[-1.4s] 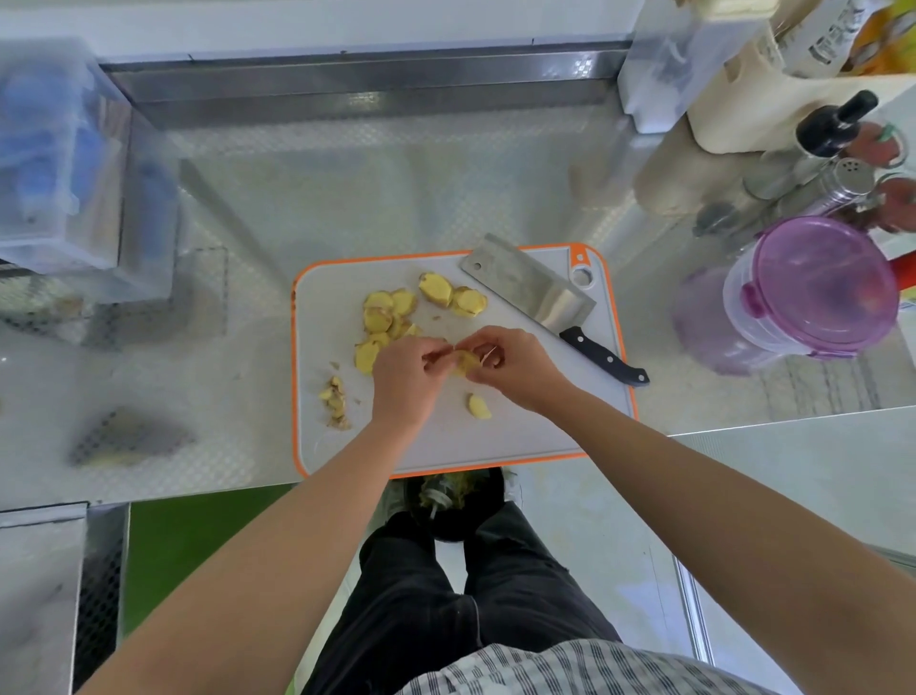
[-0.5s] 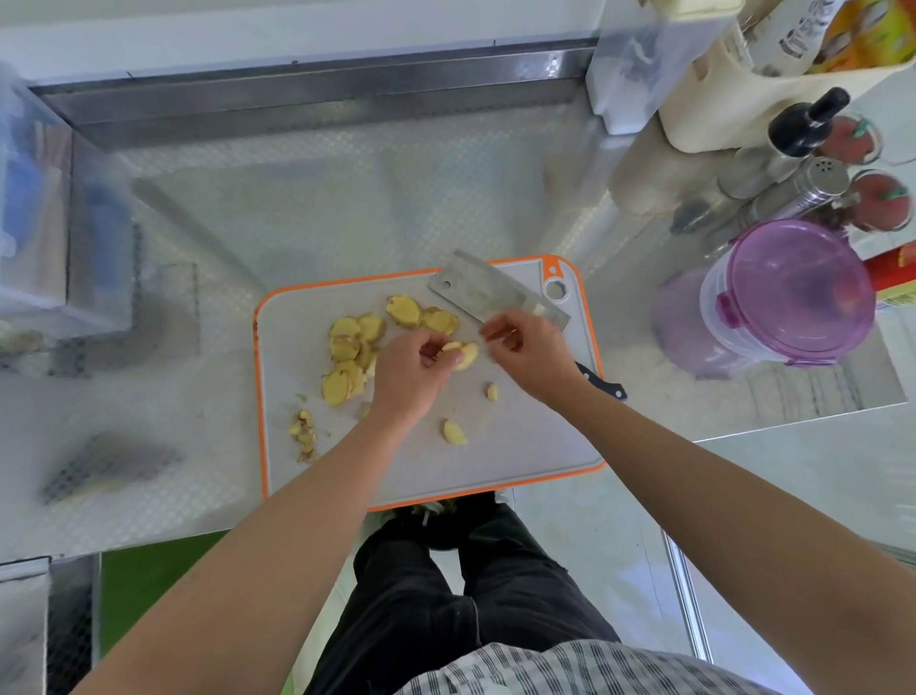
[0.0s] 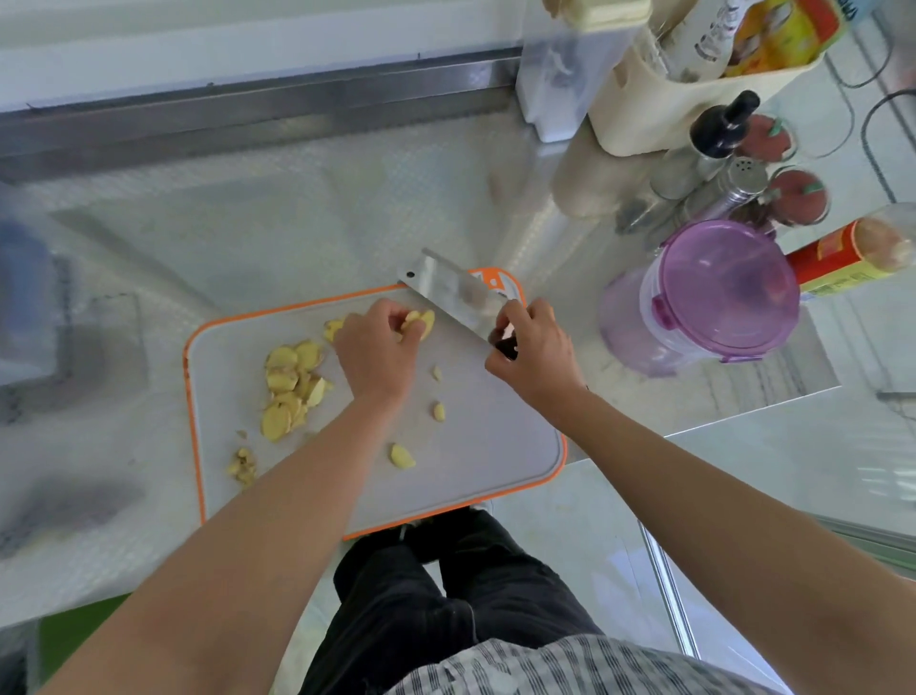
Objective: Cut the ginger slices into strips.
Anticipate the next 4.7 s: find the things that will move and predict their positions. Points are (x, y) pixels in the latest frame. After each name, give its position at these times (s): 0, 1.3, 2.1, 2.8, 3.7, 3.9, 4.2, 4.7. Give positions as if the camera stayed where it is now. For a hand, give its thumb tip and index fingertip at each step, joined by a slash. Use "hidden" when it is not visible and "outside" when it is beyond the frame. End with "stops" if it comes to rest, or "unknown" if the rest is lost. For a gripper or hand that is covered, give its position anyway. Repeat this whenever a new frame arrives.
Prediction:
cleaver with black handle: (477, 307) (495, 323) stops
stack of ginger slices: hidden hidden (277, 381) (304, 370) (287, 344) stops
stack of ginger slices: hidden hidden hidden hidden (283, 389) (283, 389) (269, 390) (302, 386)
left hand: (416, 320)/(405, 316) (287, 405)/(269, 380) (279, 384)/(272, 370) (289, 372)/(298, 352) (296, 396)/(287, 363) (282, 396)/(288, 369) (265, 391)/(263, 383) (295, 383)/(281, 365)
right hand: (497, 355)/(504, 332) (363, 423)/(362, 412) (325, 355)/(292, 326) (311, 373)/(321, 364) (306, 329)/(300, 315) (310, 374)/(307, 358) (315, 380)/(314, 365) (317, 380)/(303, 354)

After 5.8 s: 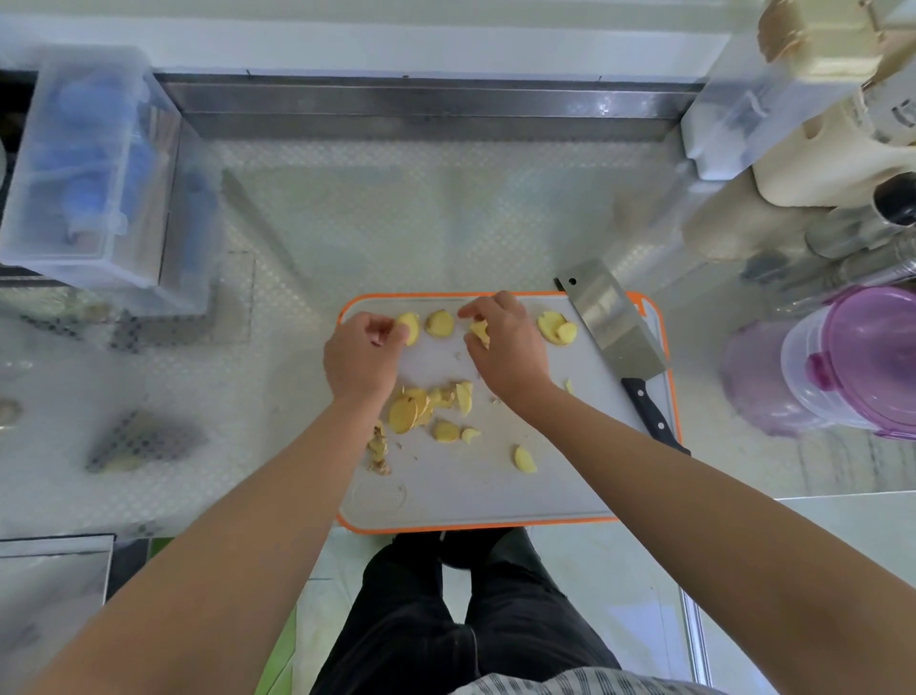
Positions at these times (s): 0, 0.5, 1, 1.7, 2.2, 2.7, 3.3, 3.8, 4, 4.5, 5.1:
stack of ginger slices: (405, 413) (405, 413) (403, 414) (452, 388) (493, 396) (509, 400) (506, 399) (507, 413) (505, 414) (497, 415) (461, 390)
left hand: (401, 324)/(393, 326) (406, 319)/(390, 305) (405, 430)/(404, 389) (449, 397)/(447, 391) (492, 396)/(490, 388) (484, 413)/(480, 390) (445, 446)/(437, 427) (511, 423)/(497, 409) (509, 428)/(494, 412) (464, 395)/(462, 395) (407, 394)/(404, 387)
right hand: (474, 334)/(465, 311) (488, 342)/(463, 304) (424, 409)/(419, 386) (468, 406)/(465, 396) (500, 404)/(511, 402) (515, 409)/(521, 395) (509, 410)/(505, 382) (522, 421)/(512, 395) (517, 420)/(511, 395) (510, 414)/(505, 394) (477, 388)/(470, 369)

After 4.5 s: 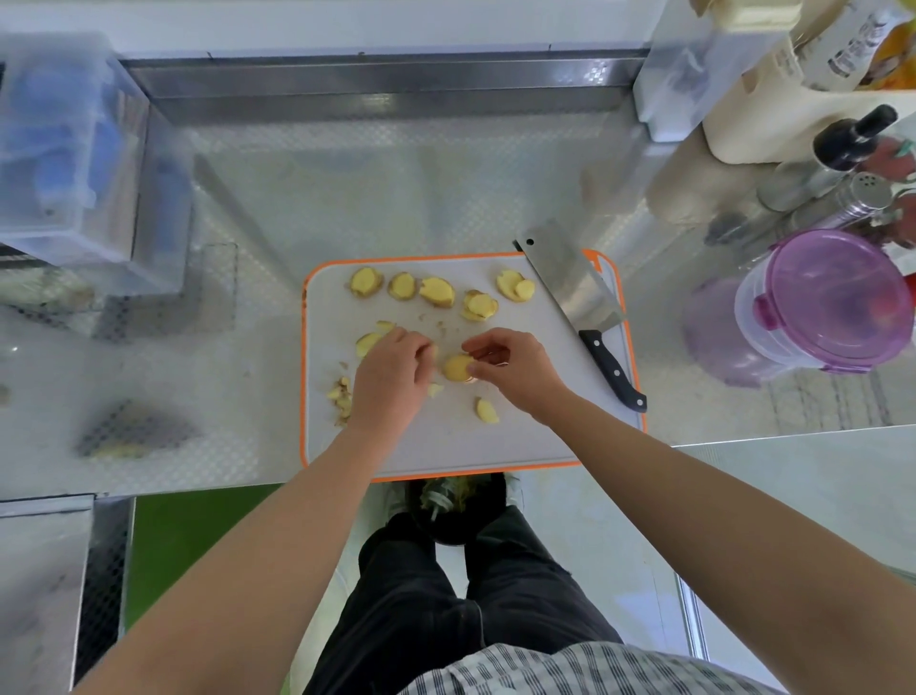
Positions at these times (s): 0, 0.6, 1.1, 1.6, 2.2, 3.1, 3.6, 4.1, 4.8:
stack of ginger slices: (458, 368) (423, 346) (427, 359) (435, 357) (475, 352) (458, 342) (452, 336) (343, 306) (336, 306)
left hand: (425, 349)/(424, 351) (373, 353)/(369, 346) (417, 361)/(412, 350) (432, 355)/(423, 347) (409, 352)/(393, 316) (422, 392)/(423, 361) (389, 371)/(388, 342) (346, 304)/(338, 318) (434, 377)/(427, 365)
right hand: (471, 367)/(465, 348) (438, 343)/(431, 325) (444, 361)/(434, 341) (442, 361)/(445, 343) (484, 349)/(481, 334) (471, 339)/(471, 326) (467, 334)/(467, 321) (421, 306)/(411, 299) (455, 377)/(445, 356)

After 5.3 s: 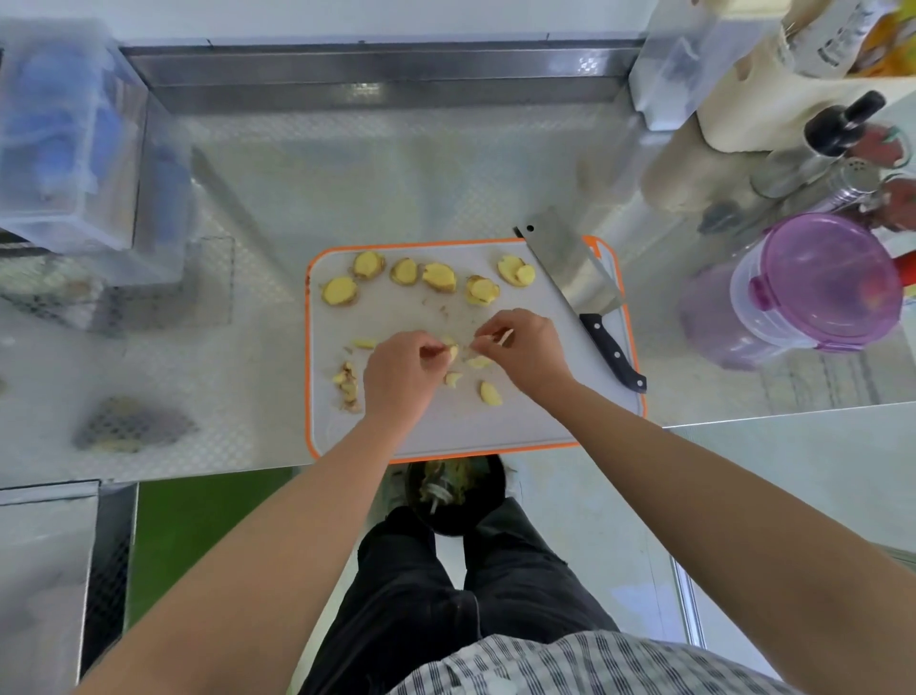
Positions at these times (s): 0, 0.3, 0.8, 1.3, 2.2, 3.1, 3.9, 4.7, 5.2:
stack of small ginger slices: (451, 353) (440, 351) (438, 356) (452, 362) (402, 365) (433, 355) (395, 305) (386, 302) (386, 302)
left hand: (445, 350)/(440, 350) (436, 349)/(434, 351) (435, 352)/(433, 353) (447, 363)/(447, 361) (402, 357)/(397, 358) (429, 357)/(428, 361) (396, 303)/(387, 305) (428, 388)/(425, 373) (462, 369)/(458, 359)
right hand: (474, 341)/(481, 342) (487, 338)/(498, 346) (485, 394)/(484, 378) (468, 365)/(474, 355) (434, 366)/(435, 349) (443, 361)/(446, 351) (453, 325)/(442, 322) (496, 368)/(487, 361) (524, 372)/(508, 352)

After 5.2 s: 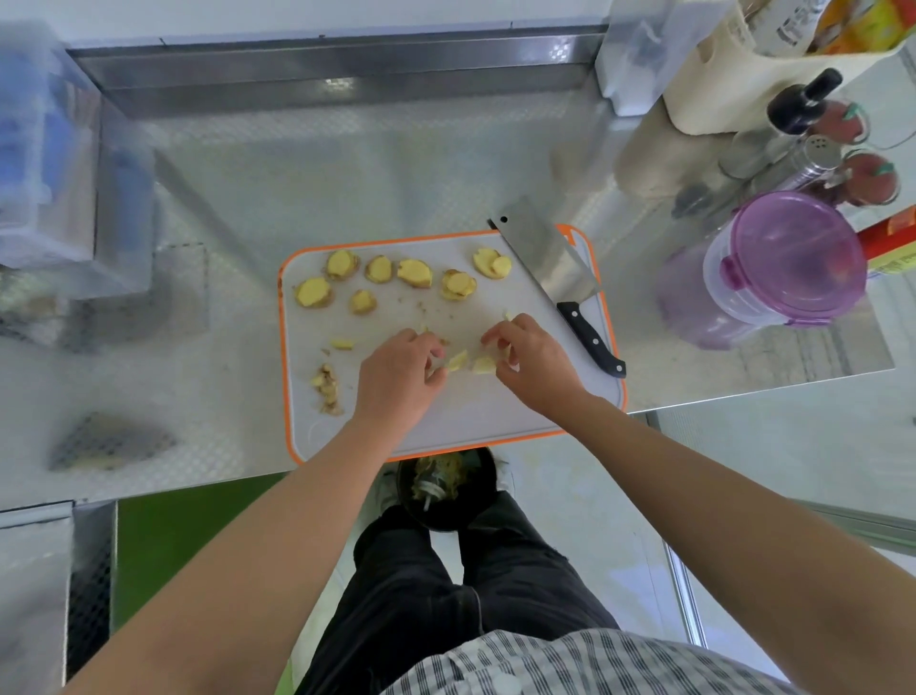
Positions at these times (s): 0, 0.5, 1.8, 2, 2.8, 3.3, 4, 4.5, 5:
left hand: (442, 365)/(438, 354) (446, 368)/(449, 360) (437, 374)/(429, 366) (437, 374)/(425, 365) (424, 337)/(415, 332) (429, 342)/(424, 342) (421, 374)/(419, 360) (392, 358)/(385, 352) (330, 344)/(328, 343)
right hand: (505, 364)/(488, 345) (492, 349)/(495, 345) (465, 373)/(466, 374) (455, 370)/(463, 369) (505, 354)/(511, 332) (490, 342)/(491, 329) (469, 363)/(474, 360) (457, 349)/(447, 346) (466, 348)/(451, 346)

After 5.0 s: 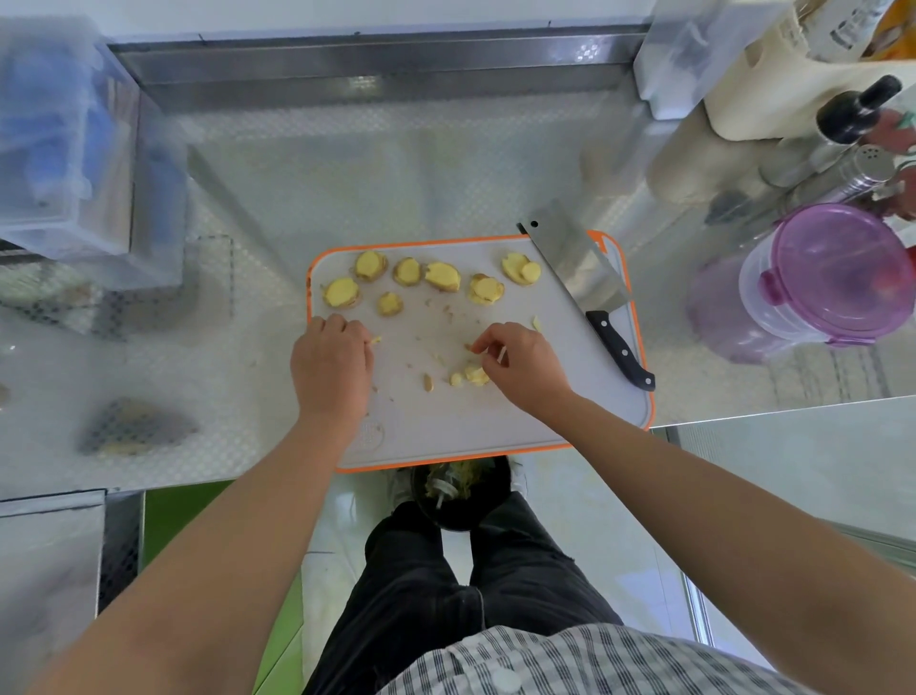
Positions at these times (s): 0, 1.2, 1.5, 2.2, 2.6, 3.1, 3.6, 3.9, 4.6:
bunch of small ginger offcuts: (475, 375) (471, 375) (469, 376) (454, 363) (383, 331) (372, 333) (361, 334) stops
left hand: (356, 346)/(355, 345) (453, 384)/(450, 376) (457, 378)/(449, 368) (456, 373)/(452, 366) (375, 326)/(372, 330) (392, 324)/(382, 313) (461, 392)/(452, 376) (450, 397)/(449, 381) (442, 390)/(447, 378)
right hand: (492, 355)/(477, 352) (483, 377)/(484, 362) (477, 375)/(483, 365) (461, 366)/(468, 366) (396, 332)/(397, 330) (498, 318)/(486, 316) (537, 364)/(514, 333) (521, 375)/(506, 348) (495, 381)/(486, 376)

